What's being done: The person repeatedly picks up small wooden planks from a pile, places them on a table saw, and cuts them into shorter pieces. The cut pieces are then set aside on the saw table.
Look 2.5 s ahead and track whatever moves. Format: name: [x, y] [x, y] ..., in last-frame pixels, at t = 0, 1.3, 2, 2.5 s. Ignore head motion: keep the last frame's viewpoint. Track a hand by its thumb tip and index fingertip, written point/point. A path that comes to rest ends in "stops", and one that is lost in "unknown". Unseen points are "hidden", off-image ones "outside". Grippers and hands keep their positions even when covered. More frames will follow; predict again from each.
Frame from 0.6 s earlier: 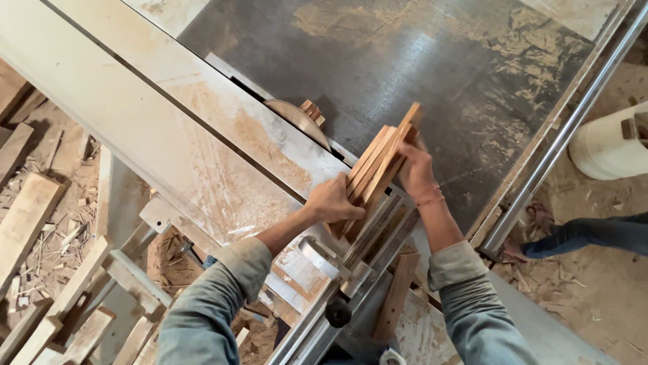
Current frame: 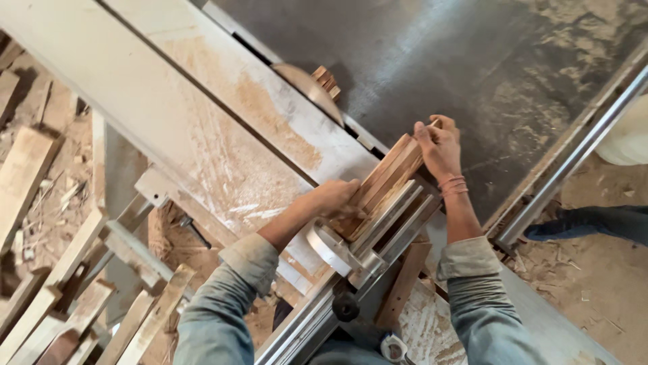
bundle of small wooden planks: [387, 179] [391, 181] [343, 138] [310, 115]
sliding saw table with crosscut fence: [258, 154] [258, 154] [185, 93] [136, 65]
left hand: [363, 212]/[352, 195] [368, 228]/[348, 205] [322, 184]/[304, 165] [298, 157]/[283, 138]
right hand: [417, 127]/[417, 135] [438, 168]/[441, 153] [300, 211]/[307, 199] [269, 177]/[280, 168]

